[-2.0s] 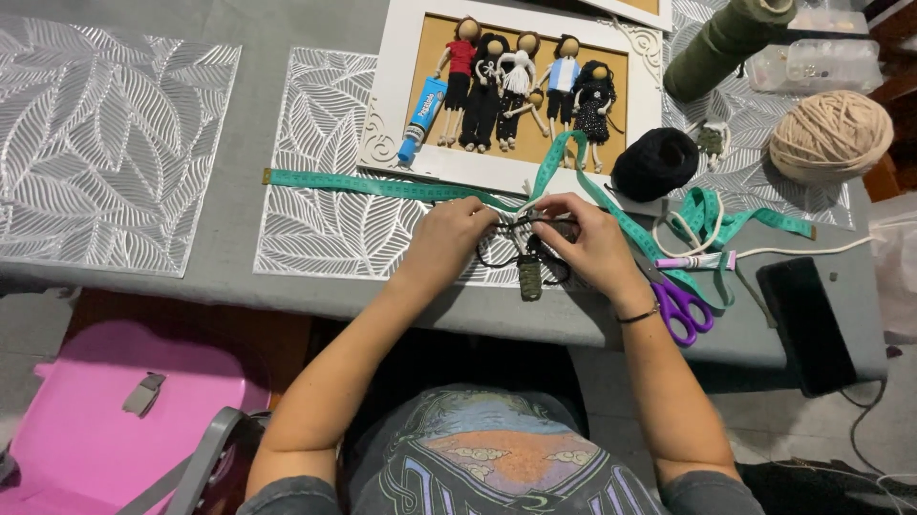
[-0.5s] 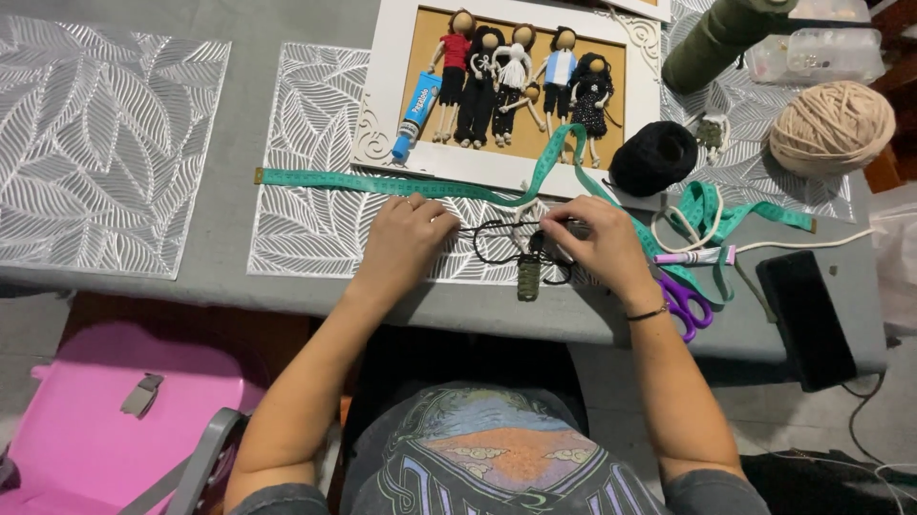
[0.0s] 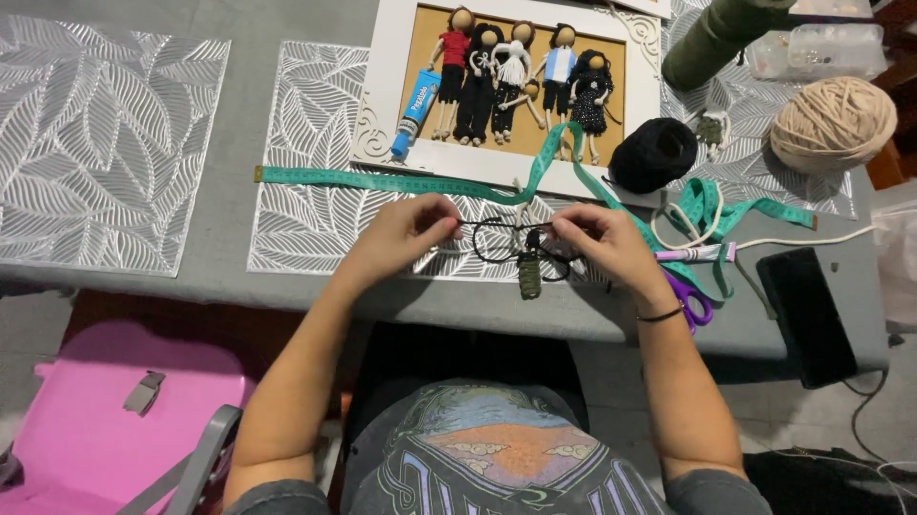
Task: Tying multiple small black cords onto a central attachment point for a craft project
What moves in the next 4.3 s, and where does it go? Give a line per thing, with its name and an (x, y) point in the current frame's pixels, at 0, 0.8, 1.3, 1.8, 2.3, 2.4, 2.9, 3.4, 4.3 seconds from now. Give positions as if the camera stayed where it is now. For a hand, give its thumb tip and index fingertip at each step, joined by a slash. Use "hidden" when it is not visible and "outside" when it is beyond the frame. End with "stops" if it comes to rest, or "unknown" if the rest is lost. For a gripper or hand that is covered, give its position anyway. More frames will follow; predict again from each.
left hand: (456, 227)/(463, 222) (529, 237)/(535, 226) (523, 227)/(535, 213) (525, 226)/(517, 222) (510, 227)/(505, 223) (518, 234)/(516, 226) (518, 225)/(516, 221) (519, 225)/(520, 222) (514, 249)/(510, 241)
right hand: (554, 225)/(546, 225) (562, 220)/(548, 227) (536, 232)/(535, 221) (531, 236)/(530, 228) (531, 226)/(530, 224) (532, 226)/(532, 226) (572, 236)/(572, 230) (513, 242)/(522, 226) (514, 234)/(529, 222)

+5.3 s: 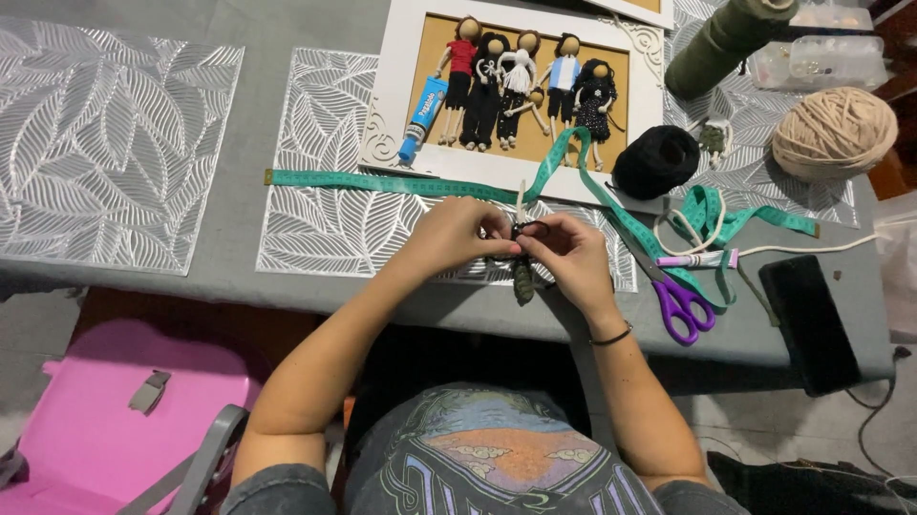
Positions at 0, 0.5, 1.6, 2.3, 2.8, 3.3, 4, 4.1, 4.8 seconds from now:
left hand: (521, 252)/(508, 242) (507, 243)/(505, 232) (530, 232)/(517, 237) (530, 229)/(520, 235) (521, 232)/(513, 229) (517, 229)/(503, 218) (473, 221)/(470, 218) (474, 220)/(468, 219) (430, 223)/(424, 223)
right hand: (516, 240)/(526, 225) (517, 240)/(528, 223) (525, 233)/(536, 224) (519, 237)/(525, 227) (592, 209)/(577, 232) (541, 230)/(545, 206) (524, 217)/(500, 217) (521, 210)/(493, 217) (507, 230)/(495, 217)

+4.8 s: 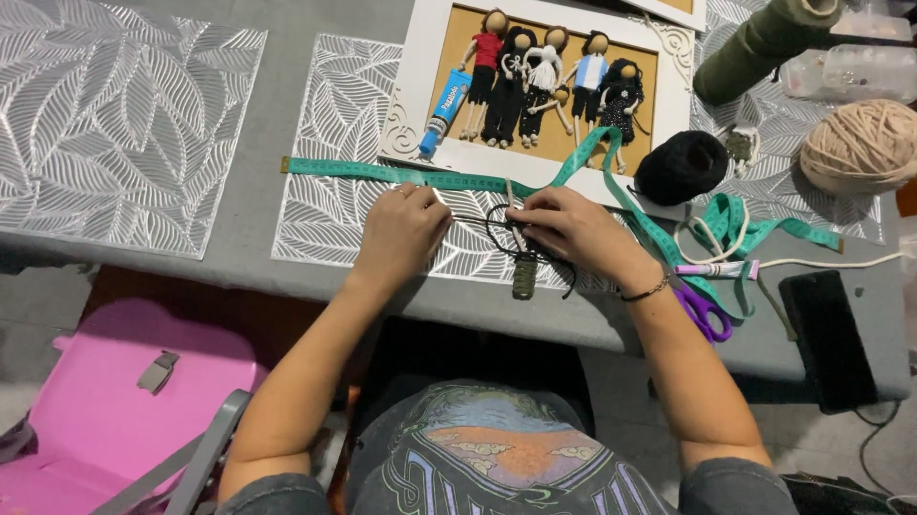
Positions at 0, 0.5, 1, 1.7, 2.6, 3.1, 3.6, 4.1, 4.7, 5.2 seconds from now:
left hand: (447, 219)/(440, 219) (504, 225)/(499, 220) (503, 213)/(499, 211) (498, 211)/(491, 217) (504, 211)/(507, 218) (512, 220)/(513, 217) (520, 222)/(515, 219) (511, 217)/(511, 217) (511, 207)/(509, 208) (512, 210)/(499, 214)
right hand: (525, 231)/(513, 217) (529, 227)/(523, 209) (545, 220)/(537, 222) (551, 223)/(526, 221) (553, 222)/(550, 221) (532, 224)/(532, 216) (533, 223)/(532, 216) (537, 217)/(540, 213) (538, 222)/(542, 212) (543, 217)/(544, 209)

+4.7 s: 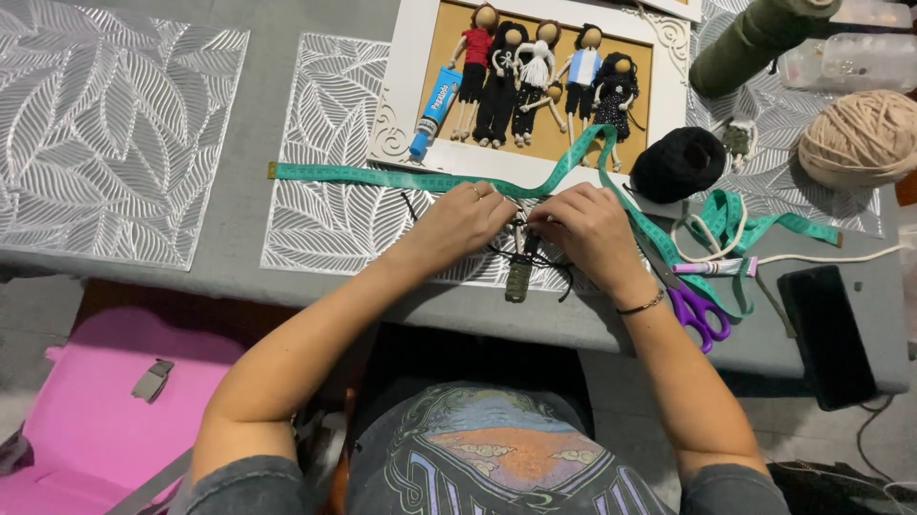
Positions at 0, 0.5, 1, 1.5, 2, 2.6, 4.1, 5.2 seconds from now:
left hand: (503, 209)/(501, 210) (504, 212)/(491, 216) (520, 233)/(522, 213) (518, 237)/(522, 221) (517, 233)/(521, 222) (522, 227)/(531, 230) (528, 232)/(531, 216) (522, 233)/(526, 219)
right hand: (531, 224)/(535, 213) (536, 218)/(537, 211) (531, 230)/(531, 217) (523, 233)/(527, 225) (522, 230)/(526, 224) (533, 225)/(532, 219) (534, 235)/(548, 237) (589, 210)/(589, 204)

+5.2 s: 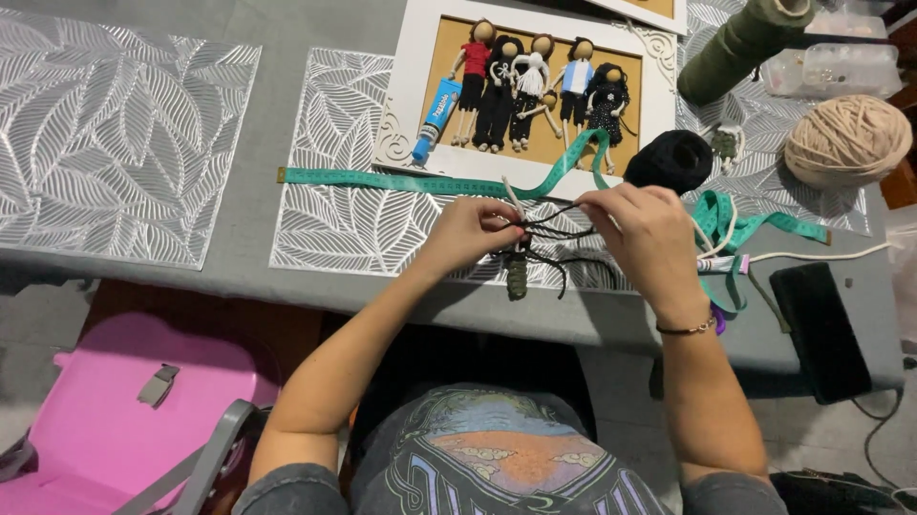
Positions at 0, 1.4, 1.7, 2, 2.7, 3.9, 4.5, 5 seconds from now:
olive and white macrame doll with black cords: (517, 255) (521, 261) (521, 262) (522, 261) (518, 259) (496, 252) stops
left hand: (520, 233)/(523, 221) (531, 242)/(523, 220) (530, 241)/(526, 224) (521, 236)/(521, 225) (502, 226)/(506, 239) (471, 224)/(465, 216) (483, 217)/(483, 216) (475, 214)/(478, 218)
right hand: (583, 209)/(582, 204) (531, 250)/(533, 231) (529, 242)/(533, 229) (532, 237)/(530, 228) (522, 233)/(522, 225) (507, 224)/(506, 211) (508, 214)/(506, 217) (516, 209)/(509, 219)

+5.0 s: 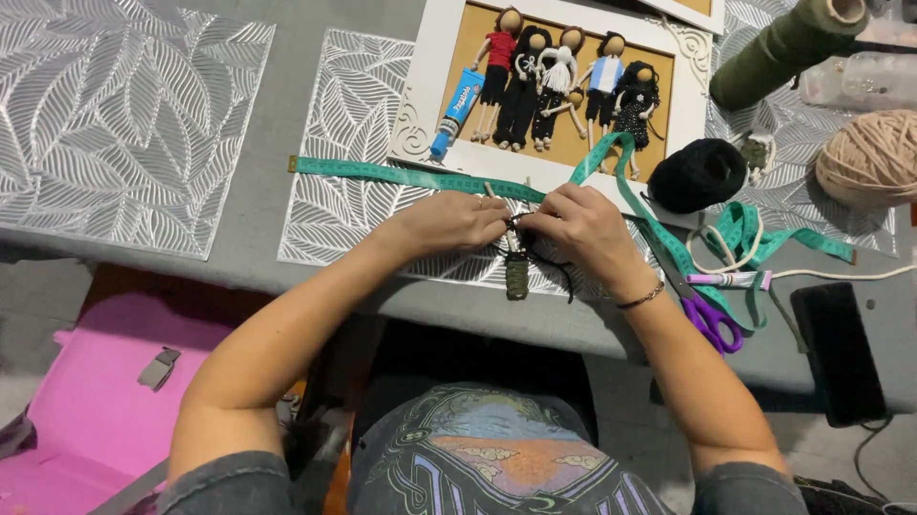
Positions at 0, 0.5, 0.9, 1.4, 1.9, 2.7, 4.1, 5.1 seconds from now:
left hand: (493, 215)/(495, 218) (494, 217)/(502, 217) (494, 216)/(500, 215) (506, 233)/(502, 217) (525, 232)/(521, 222) (530, 225)/(531, 223) (526, 231)/(521, 219) (520, 240)/(523, 237)
right hand: (536, 213)/(528, 221) (547, 211)/(537, 218) (543, 221)/(541, 217) (544, 232)/(538, 220) (540, 233)/(533, 220) (544, 270)/(537, 257) (534, 231)/(540, 220) (527, 234)/(538, 225)

